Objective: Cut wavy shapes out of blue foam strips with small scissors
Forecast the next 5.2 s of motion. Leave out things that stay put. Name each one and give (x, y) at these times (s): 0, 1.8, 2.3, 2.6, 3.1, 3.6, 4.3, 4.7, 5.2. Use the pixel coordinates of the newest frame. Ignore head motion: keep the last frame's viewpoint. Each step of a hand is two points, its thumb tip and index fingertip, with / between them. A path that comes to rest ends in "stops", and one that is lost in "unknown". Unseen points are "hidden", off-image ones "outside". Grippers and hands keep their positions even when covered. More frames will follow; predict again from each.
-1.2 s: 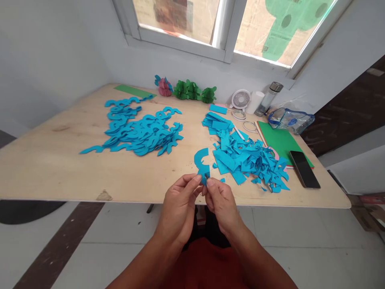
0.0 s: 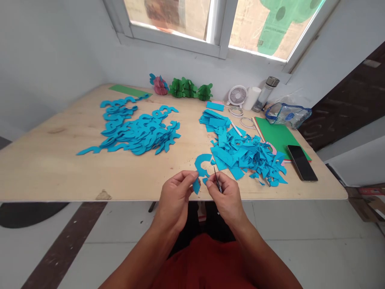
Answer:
small scissors: (218, 181) (243, 178) (243, 178) (244, 177) (248, 176) (237, 160) (222, 140) (220, 136) (217, 140)
wavy blue foam cutout: (200, 170) hidden (169, 154) (169, 154) (169, 154) (169, 154) (169, 154) hidden hidden
rectangular blue foam strip: (223, 157) (223, 157) (223, 157) (223, 157) (227, 160) (217, 149) (204, 124) (205, 130) (198, 129)
right hand: (207, 183)/(208, 189) (235, 178)/(232, 182) (235, 179)/(233, 181) unknown

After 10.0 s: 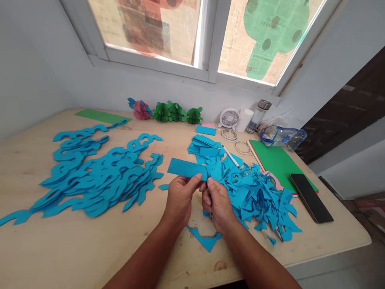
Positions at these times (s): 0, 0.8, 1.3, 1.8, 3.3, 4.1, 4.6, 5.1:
rectangular blue foam strip: (188, 169) (189, 170) (190, 169) (189, 171) (193, 166) (194, 166) (196, 167) (198, 167)

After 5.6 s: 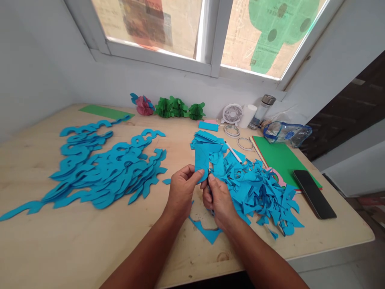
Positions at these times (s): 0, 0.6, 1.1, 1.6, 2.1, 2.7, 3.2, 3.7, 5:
small scissors: (209, 181) (209, 181) (208, 182) (207, 182) (207, 182) (207, 182) (207, 182) (206, 183) (219, 181)
rectangular blue foam strip: (202, 162) (203, 163) (205, 163) (206, 163) (207, 164) (208, 166) (208, 167) (208, 168) (194, 161)
left hand: (206, 172)/(200, 179) (207, 172)/(201, 179) (206, 172)/(202, 179) (206, 172)/(201, 177) (205, 171)/(200, 176) (206, 172)/(201, 176) (206, 172)/(201, 177) (203, 170)/(200, 175) (200, 166)/(191, 168)
right hand: (210, 173)/(202, 188) (210, 174)/(203, 188) (210, 173)/(202, 188) (208, 174)/(202, 189) (208, 174)/(203, 188) (207, 174)/(203, 189) (208, 175)/(204, 189) (207, 176)/(203, 190) (221, 175)/(216, 174)

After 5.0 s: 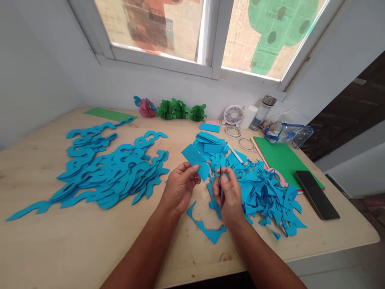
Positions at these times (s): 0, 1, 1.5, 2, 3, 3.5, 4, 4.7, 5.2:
small scissors: (221, 181) (214, 177) (214, 178) (214, 178) (213, 178) (212, 178) (213, 184) (216, 191) hidden
rectangular blue foam strip: (196, 161) (199, 161) (199, 162) (199, 162) (199, 162) (198, 162) (204, 168) (208, 170) (207, 169)
left hand: (202, 167)/(193, 168) (204, 168)/(197, 171) (204, 168)/(198, 170) (204, 168)/(198, 169) (204, 168)/(198, 169) (202, 167)/(196, 169) (207, 172)/(200, 175) (208, 171)/(204, 173) (209, 173)/(206, 175)
right hand: (222, 176)/(218, 174) (214, 174)/(212, 174) (214, 174)/(212, 175) (214, 173)/(212, 175) (213, 174)/(211, 175) (212, 174)/(210, 176) (213, 176)/(208, 179) (213, 174)/(208, 173) (214, 174)/(209, 177)

